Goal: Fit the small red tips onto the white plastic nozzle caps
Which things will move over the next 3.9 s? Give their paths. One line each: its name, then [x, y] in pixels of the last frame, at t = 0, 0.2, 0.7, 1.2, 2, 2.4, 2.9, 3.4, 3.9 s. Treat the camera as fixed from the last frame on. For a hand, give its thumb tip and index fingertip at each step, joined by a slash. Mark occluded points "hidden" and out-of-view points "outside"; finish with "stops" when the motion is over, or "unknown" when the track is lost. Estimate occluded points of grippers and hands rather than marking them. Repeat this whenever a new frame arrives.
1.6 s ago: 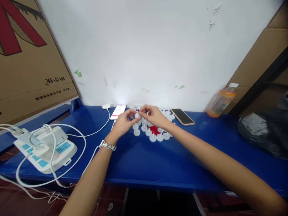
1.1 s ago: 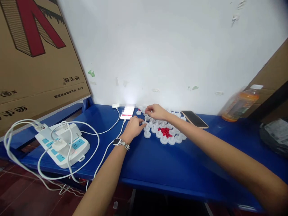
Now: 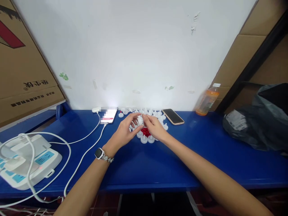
white plastic nozzle cap: [140, 121] [141, 120] [131, 117] [128, 117] [125, 112] hidden hidden hidden hidden
white plastic nozzle cap: hidden hidden hidden hidden hidden [123, 114] [133, 119] [136, 120] [139, 118]
left hand: [142, 126]/[141, 116] [143, 125]/[141, 119] [134, 117]/[132, 122] [130, 121]/[129, 116] [120, 125]/[125, 119] [120, 123]/[124, 120] [132, 116]/[133, 118] [139, 124]/[140, 116] [142, 120]/[142, 118]
right hand: [142, 115]/[145, 124] [144, 114]/[147, 125] [144, 117]/[149, 125] [133, 117]/[132, 116] [126, 112]/[127, 112] [126, 113]/[126, 112] [133, 120]/[134, 119] [139, 118]/[144, 126] [143, 113]/[145, 123]

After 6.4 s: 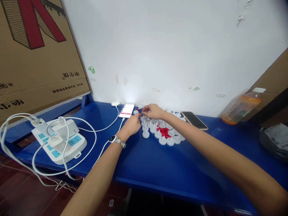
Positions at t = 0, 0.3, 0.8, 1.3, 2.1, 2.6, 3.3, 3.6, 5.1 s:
white plastic nozzle cap: [136, 112] [137, 110] [148, 110] [164, 118] [154, 115] [156, 118] hidden hidden hidden
white plastic nozzle cap: hidden hidden hidden hidden hidden hidden hidden [145, 106] [163, 120]
left hand: [138, 121]/[142, 116] [134, 118]/[137, 116] [150, 117]/[146, 108] [166, 122]/[165, 116] [157, 118]/[155, 113] [158, 121]/[156, 116] [136, 116]/[140, 107] [139, 121]/[142, 111] [165, 125]/[166, 118]
right hand: [144, 113]/[143, 114] [137, 110]/[138, 109] [150, 106]/[152, 110] [168, 111]/[168, 123] [165, 125]/[160, 125] [164, 117]/[162, 119] [142, 110]/[140, 111] [146, 106]/[144, 107] [168, 116]/[170, 127]

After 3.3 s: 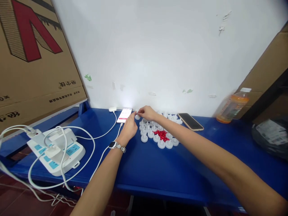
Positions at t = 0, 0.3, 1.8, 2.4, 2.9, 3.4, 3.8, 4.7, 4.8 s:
white plastic nozzle cap: hidden [143, 111] [160, 123] [163, 124] [155, 121] [151, 115] hidden hidden hidden
left hand: [134, 121]/[138, 112] [137, 125]/[140, 115] [162, 129]/[163, 121] [162, 122]/[160, 127] [158, 124]/[155, 119] [146, 121]/[145, 114] [139, 126]/[140, 117] [149, 120]/[145, 111] [153, 122]/[151, 113]
right hand: [140, 114]/[138, 116] [143, 111]/[142, 111] [164, 119]/[167, 129] [168, 117]/[169, 128] [163, 127]/[163, 127] [154, 113]/[153, 113] [143, 113]/[143, 115] [150, 115]/[152, 118] [153, 117]/[154, 120]

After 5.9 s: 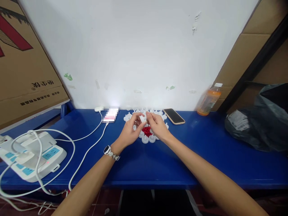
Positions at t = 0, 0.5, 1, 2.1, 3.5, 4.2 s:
white plastic nozzle cap: [143, 119] [135, 118] [133, 108] hidden hidden hidden
left hand: [143, 121]/[143, 117] [137, 121]/[135, 116] [127, 122]/[126, 114] [125, 122]/[125, 118] [141, 122]/[141, 115] [140, 117]/[140, 121]
right hand: [147, 111]/[150, 122] [145, 120]/[144, 122] [135, 106]/[135, 107] [127, 108]/[127, 107] [140, 116]/[145, 123] [145, 112]/[147, 123]

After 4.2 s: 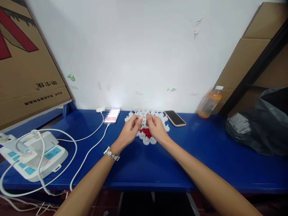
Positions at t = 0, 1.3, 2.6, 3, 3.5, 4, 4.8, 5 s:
white plastic nozzle cap: [144, 121] [141, 122] [139, 122] [136, 109] hidden hidden hidden hidden
left hand: [142, 119]/[142, 123] [141, 115]/[140, 129] [142, 125]/[140, 120] [130, 120]/[129, 117] [130, 122]/[130, 120] [131, 121]/[131, 118] [145, 125]/[147, 121] [146, 127]/[148, 119]
right hand: [147, 113]/[149, 124] [145, 118]/[150, 127] [144, 122]/[143, 121] [137, 105]/[136, 106] [134, 108]/[134, 107] unknown

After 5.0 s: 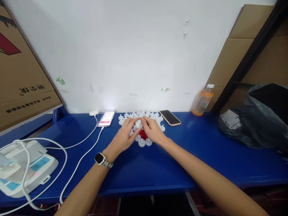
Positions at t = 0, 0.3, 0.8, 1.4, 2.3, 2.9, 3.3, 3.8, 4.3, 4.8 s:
white plastic nozzle cap: [139, 124] [138, 123] [132, 124] [140, 116] hidden hidden hidden hidden hidden hidden
left hand: [140, 129]/[141, 120] [139, 125]/[139, 120] [135, 127]/[133, 121] [136, 133]/[135, 133] [132, 127]/[132, 128] [130, 124]/[127, 120] [142, 142]/[125, 123] [146, 136]/[131, 120] [145, 133]/[131, 119] [139, 127]/[139, 125]
right hand: [141, 119]/[144, 127] [142, 115]/[145, 126] [141, 128]/[143, 129] [142, 114]/[142, 115] [130, 110]/[129, 110] [142, 117]/[143, 111] [145, 148]/[148, 122] [142, 140]/[146, 120] [142, 139]/[145, 119] [148, 132]/[148, 127]

